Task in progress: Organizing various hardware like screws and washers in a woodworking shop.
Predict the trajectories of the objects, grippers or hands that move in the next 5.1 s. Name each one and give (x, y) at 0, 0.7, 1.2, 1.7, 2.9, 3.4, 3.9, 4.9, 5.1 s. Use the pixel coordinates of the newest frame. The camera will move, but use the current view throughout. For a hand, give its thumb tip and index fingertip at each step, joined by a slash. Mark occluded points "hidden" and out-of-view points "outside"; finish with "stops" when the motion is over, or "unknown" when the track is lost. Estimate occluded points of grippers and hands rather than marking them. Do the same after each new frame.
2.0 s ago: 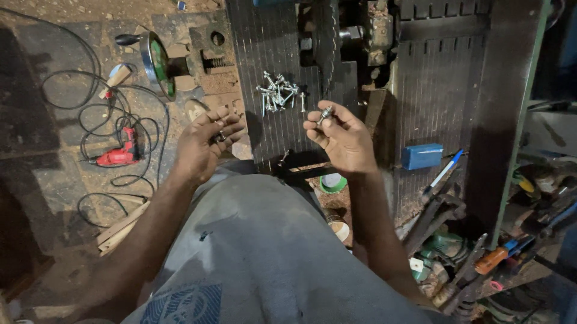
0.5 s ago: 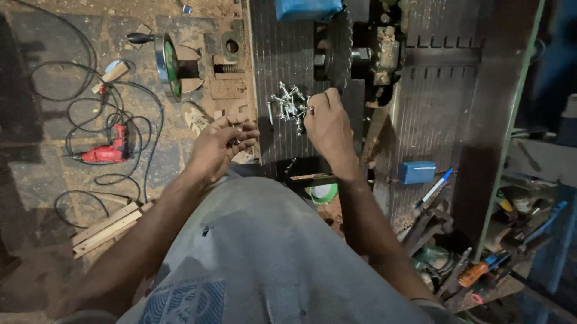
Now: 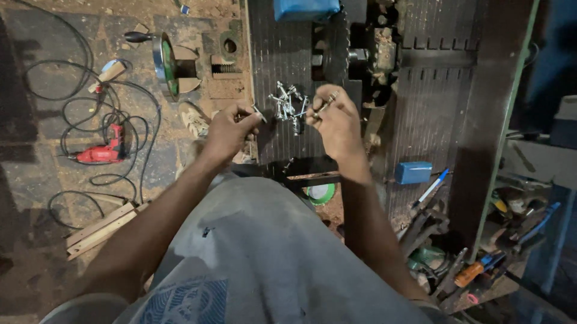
handful of short silver bolts: hidden hidden hidden hidden hidden (241, 114) (240, 121) (239, 133) (239, 136)
small bunch of short silver bolts: (325, 106) (314, 86) hidden hidden (332, 102) (306, 112) hidden hidden hidden
long silver screw: (260, 113) hidden hidden (266, 106) (267, 103) (264, 119) stops
left hand: (256, 118)/(254, 118) (269, 115)/(250, 106) (271, 115)/(249, 107) (270, 118)/(249, 109) (275, 114)/(249, 108) (227, 85)/(245, 103) (219, 96)/(239, 109) (233, 113)/(239, 120) (233, 114)/(239, 121)
right hand: (325, 105)/(322, 95) (318, 81)/(307, 87) (352, 94)/(335, 92) (292, 98)/(300, 92) (348, 91)/(328, 92) (329, 91)/(309, 94) (226, 140)/(220, 116) (288, 110)/(291, 98) (285, 110)/(288, 101)

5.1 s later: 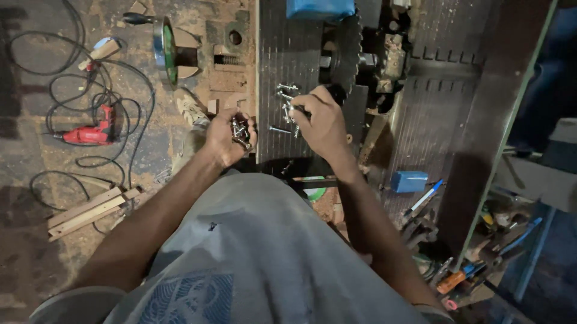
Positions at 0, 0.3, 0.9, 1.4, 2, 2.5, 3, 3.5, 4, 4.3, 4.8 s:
small bunch of short silver bolts: hidden hidden hidden hidden hidden hidden (332, 115) (331, 107) (329, 99) (328, 99) (324, 98)
silver bolt with thick nut: hidden (323, 100) (331, 108) hidden hidden hidden (314, 127) stops
right hand: (293, 111)/(297, 102) (323, 104)/(318, 100) (341, 106)/(332, 104) (319, 125)/(322, 125) (285, 124)/(294, 120) (289, 123)/(295, 124) (333, 123)/(336, 109) (290, 111)/(294, 108) (323, 105)/(318, 99) (296, 101)/(300, 94) (316, 107)/(313, 94)

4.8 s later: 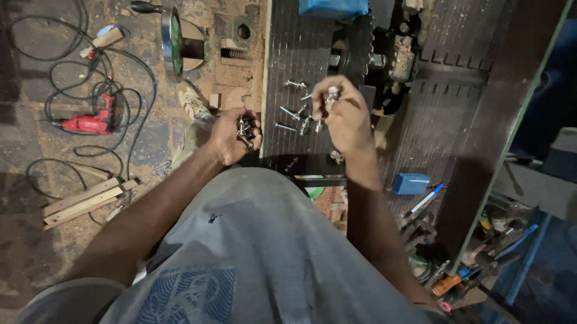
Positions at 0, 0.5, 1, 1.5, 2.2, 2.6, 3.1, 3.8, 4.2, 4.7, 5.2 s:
handful of short silver bolts: (245, 131) (244, 129) (234, 125) (242, 142) (255, 169) (268, 195) (257, 210) (257, 225) (251, 226) (257, 209) (251, 206)
small bunch of short silver bolts: (332, 95) (338, 100) (345, 105) hidden hidden hidden hidden hidden hidden hidden hidden
small bunch of short silver bolts: hidden hidden hidden hidden hidden (324, 227) (358, 220) hidden hidden (352, 223) (368, 202)
left hand: (243, 108)/(251, 115) (242, 108)/(250, 114) (224, 98)/(241, 99) (235, 113)/(256, 124) (247, 144)/(259, 151) (265, 172)/(277, 180) (255, 195)/(267, 184) (253, 210)/(275, 191) (245, 210)/(262, 203) (250, 195)/(263, 185) (244, 195)/(255, 176)
right hand: (323, 103)/(321, 91) (299, 83)/(300, 79) (396, 91)/(349, 79) (235, 167)/(234, 130) (283, 177)/(275, 170) (303, 212)/(303, 194) (358, 203)/(333, 187) (267, 252)/(269, 242) (262, 253)/(264, 251) (366, 198)/(338, 185) (409, 183)/(355, 165)

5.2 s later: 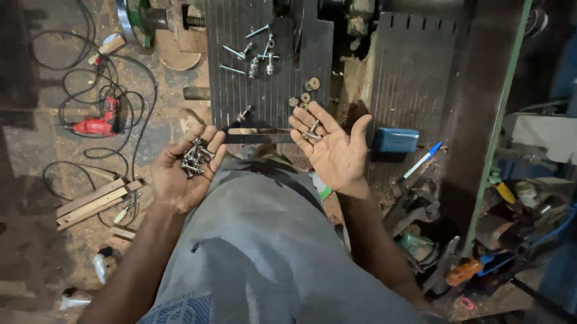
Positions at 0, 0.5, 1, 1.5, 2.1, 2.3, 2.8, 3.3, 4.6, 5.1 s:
handful of short silver bolts: (196, 157) (182, 156) (166, 148) (161, 146) (207, 149) (225, 141) (246, 143) (255, 149) (260, 145) (252, 148)
small bunch of short silver bolts: (313, 131) (320, 125) hidden hidden (421, 85) (420, 81) (427, 83) stops
left hand: (183, 142)/(200, 125) (167, 140)/(186, 122) (150, 132)/(174, 116) (148, 129)/(173, 114) (196, 130)/(220, 114) (213, 121)/(238, 98) (236, 123)/(262, 97) (247, 113)/(275, 127) (223, 98)/(290, 108) (216, 102)/(281, 102)
right hand: (371, 117)/(309, 105) (343, 110)/(312, 101) (281, 111)/(286, 105) (238, 116)/(235, 108) (424, 88)/(427, 80) (413, 89)/(424, 70) (262, 146)/(266, 130) (268, 140)/(257, 128) (319, 125)/(314, 122) (290, 129)/(290, 121)

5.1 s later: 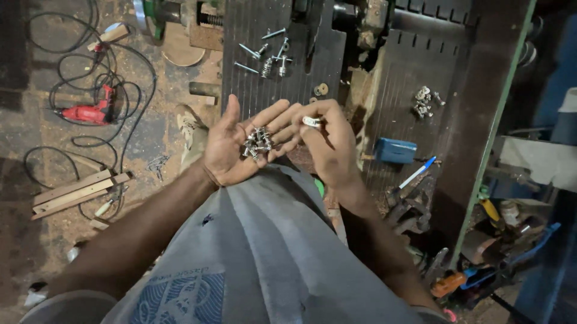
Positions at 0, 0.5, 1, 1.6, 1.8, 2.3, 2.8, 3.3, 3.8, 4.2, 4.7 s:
handful of short silver bolts: (257, 143) (260, 146) (259, 144) (262, 142) (257, 144) (261, 148) (258, 144) (282, 136) (435, 120) stops
left hand: (227, 94)/(289, 101) (238, 100)/(285, 97) (244, 96)/(288, 101) (222, 90)/(291, 91) (217, 90)/(288, 92) (220, 91)/(296, 109) (223, 88)/(296, 98) (244, 91)/(296, 102) (233, 106)/(247, 108) (233, 115)/(239, 110) (237, 82)/(233, 64)
right hand: (298, 126)/(299, 118) (270, 143)/(280, 139) (396, 106)/(399, 108) (287, 145)/(291, 138) (269, 150)/(267, 140) (276, 144)/(271, 128) (300, 128)/(297, 124) (285, 138)/(288, 136) (431, 122)/(436, 126) (392, 111)/(393, 105) (260, 81)/(280, 62)

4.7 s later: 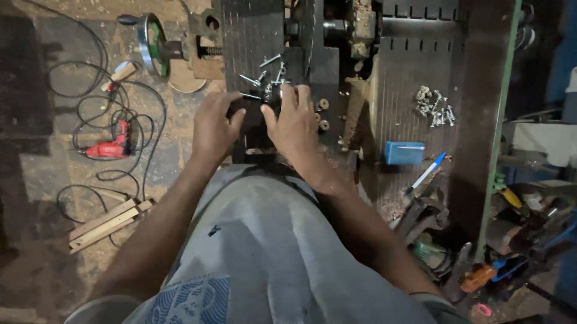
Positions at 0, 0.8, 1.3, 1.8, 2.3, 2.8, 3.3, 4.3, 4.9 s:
bunch of long silver screws: hidden hidden hidden hidden (242, 48) (258, 34) (253, 55) (245, 71) (250, 79)
long silver screw: (279, 73) (279, 73) (279, 73) (279, 73) (279, 73) (273, 76) (279, 75) (270, 88) (268, 92)
bolt stacked with nuts: (268, 93) (266, 113) (246, 114) (246, 114) (246, 114) (246, 114) (246, 114) (246, 114) hidden
silver bolt with thick nut: (283, 89) (277, 99) (270, 107) (285, 94) hidden hidden hidden (275, 62) (275, 62)
left hand: (244, 112)/(238, 97) (237, 103)/(241, 95) (239, 78)/(242, 67) (241, 74)/(252, 55) (257, 59)/(253, 52) (268, 42)/(267, 46) (253, 23)/(276, 47) (255, 58)/(269, 63) (252, 49)/(272, 72)
right hand: (265, 110)/(281, 90) (266, 115)/(271, 105) (282, 99)/(279, 93) (297, 99)/(299, 86) (291, 83)/(289, 82) (271, 81)/(275, 87) (271, 80)/(268, 85) (279, 89)/(283, 79) (275, 86)/(296, 64)

